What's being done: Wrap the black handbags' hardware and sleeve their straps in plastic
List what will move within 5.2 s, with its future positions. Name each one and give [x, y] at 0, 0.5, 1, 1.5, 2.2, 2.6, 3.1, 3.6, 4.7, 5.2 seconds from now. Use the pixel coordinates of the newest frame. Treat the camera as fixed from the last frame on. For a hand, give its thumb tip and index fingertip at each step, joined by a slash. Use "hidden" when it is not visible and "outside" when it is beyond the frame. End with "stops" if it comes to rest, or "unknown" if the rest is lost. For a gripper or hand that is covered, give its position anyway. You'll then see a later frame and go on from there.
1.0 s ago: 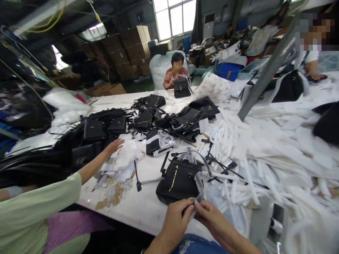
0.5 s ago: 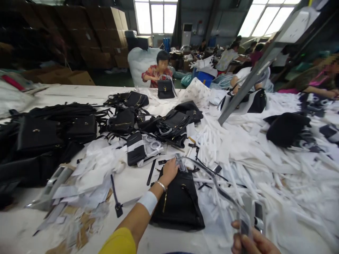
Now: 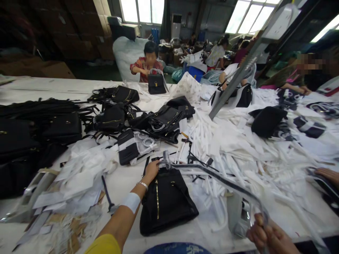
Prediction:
plastic-sleeved handbag strap: [218, 195] [230, 223] [230, 229] [226, 210] [218, 197] [208, 215] [189, 217] [203, 226] [203, 230] [197, 226]
left hand: [156, 164]/[159, 162] [210, 206]/[218, 195] [215, 206]/[222, 203] [195, 189]/[200, 183] [207, 221]/[213, 216] [189, 227]/[194, 224] [155, 245]/[162, 238] [188, 234]/[187, 226] [195, 221]/[197, 216] [190, 218]/[192, 216]

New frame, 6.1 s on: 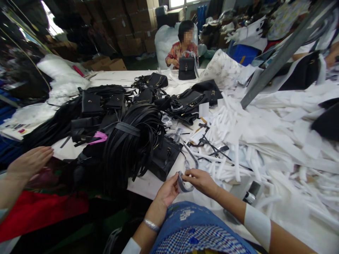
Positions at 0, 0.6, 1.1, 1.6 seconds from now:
left hand: [178, 173]/[180, 175] [179, 177]/[182, 176] [184, 180]/[185, 173] [178, 175]/[178, 174]

